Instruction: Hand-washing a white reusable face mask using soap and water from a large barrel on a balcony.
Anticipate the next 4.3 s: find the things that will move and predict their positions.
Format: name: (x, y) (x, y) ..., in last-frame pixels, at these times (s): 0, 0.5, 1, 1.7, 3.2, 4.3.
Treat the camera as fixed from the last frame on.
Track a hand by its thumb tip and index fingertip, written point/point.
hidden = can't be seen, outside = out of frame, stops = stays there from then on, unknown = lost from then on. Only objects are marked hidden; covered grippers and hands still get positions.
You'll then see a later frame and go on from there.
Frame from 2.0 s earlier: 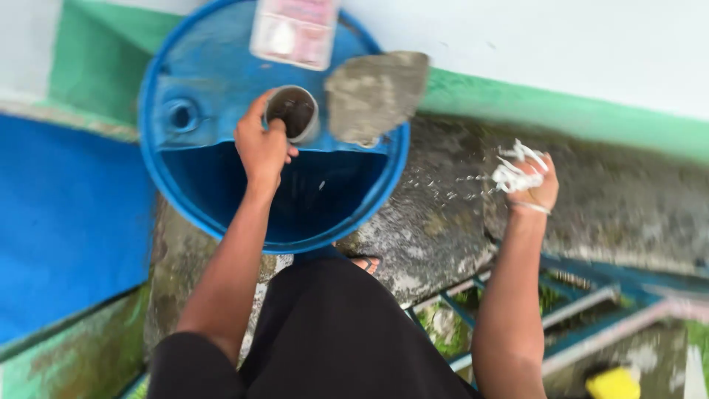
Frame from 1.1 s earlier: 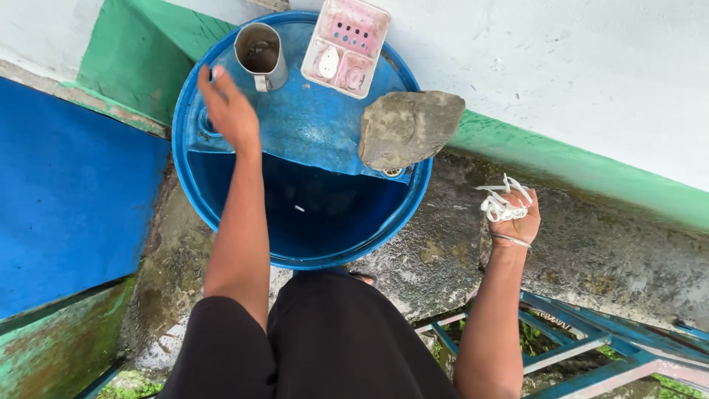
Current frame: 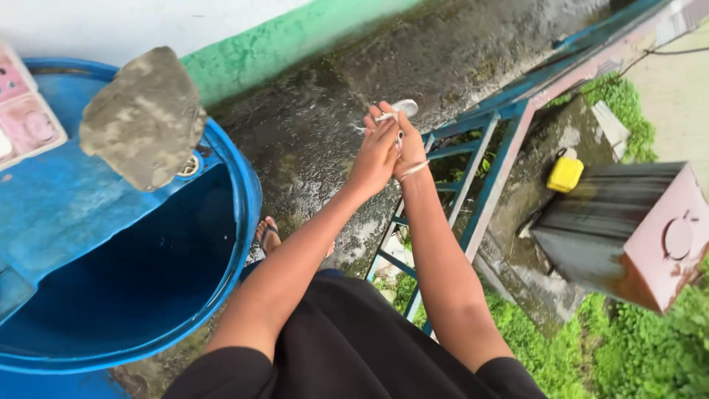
white cloth mask with straps: (395, 115) (387, 147) (389, 158) (394, 141) hidden hidden
left hand: (394, 145)/(398, 124) (398, 141)/(384, 102) (397, 150)/(393, 135) (411, 160)/(411, 138) (409, 136)/(407, 115) (420, 152)/(419, 138)
right hand: (402, 111)/(385, 105) (412, 133)/(386, 121) (399, 144)/(383, 140) (440, 137)/(402, 140) (417, 136)/(396, 123) (425, 143)/(392, 131)

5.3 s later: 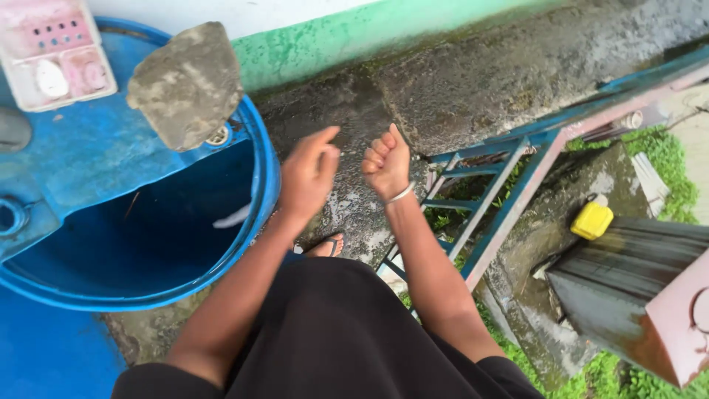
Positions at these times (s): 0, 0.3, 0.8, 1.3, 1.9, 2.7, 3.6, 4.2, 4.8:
steel mug: (12, 130) (12, 130) (33, 132) (221, 231) (211, 227) (190, 217) (489, 267) (529, 294) (593, 315)
white cloth mask with straps: hidden (349, 151) (334, 154) (344, 153) (353, 198) (401, 219) (551, 315) (543, 322) hidden
left hand: (334, 148)/(333, 128) outside outside (191, 231)/(194, 224) (235, 208)/(227, 205) (180, 219)/(180, 193) (517, 266)/(514, 267) (548, 289)/(549, 286) (592, 324)/(597, 319)
right hand: (401, 125)/(395, 146) (351, 134)/(343, 124) (338, 118)/(335, 140) (345, 143)/(339, 133) (356, 185)/(351, 180) (416, 200)/(416, 217) (581, 331)/(589, 327) (564, 332)/(567, 328) (553, 319)/(567, 313)

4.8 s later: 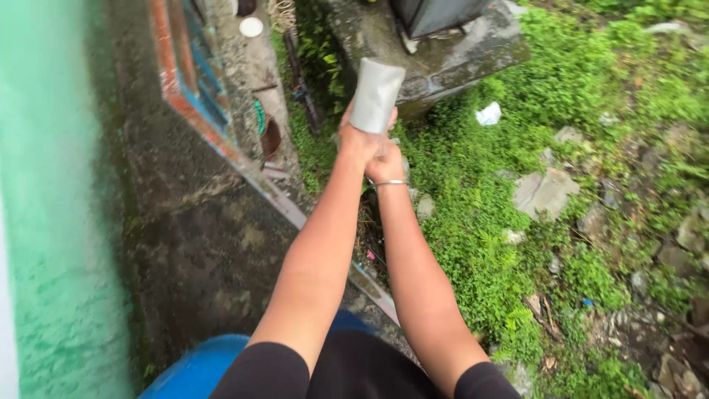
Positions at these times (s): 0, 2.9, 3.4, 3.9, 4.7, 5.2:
steel mug: (377, 95) outside outside outside hidden hidden
white cloth mask with straps: hidden hidden hidden hidden (117, 204) (98, 81)
left hand: (380, 106)/(378, 97) outside outside outside (99, 195)/(126, 193) (109, 93)/(96, 74)

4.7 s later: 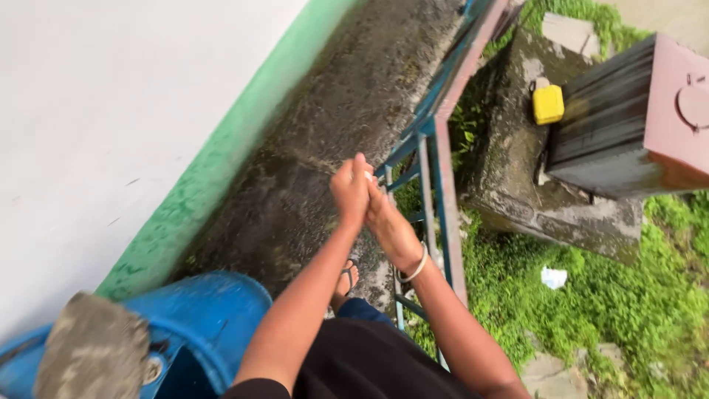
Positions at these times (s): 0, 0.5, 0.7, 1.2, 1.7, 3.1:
white cloth mask with straps: (368, 175) (419, 85) (437, 53) outside outside outside
left hand: (362, 159)/(370, 168) (419, 98)/(421, 81) (413, 49)/(401, 30) (434, 17)/(431, 22) (516, 3)/(516, 10) outside
right hand: (390, 193)/(367, 182) (428, 95)/(407, 88) (416, 33)/(400, 22) outside outside outside

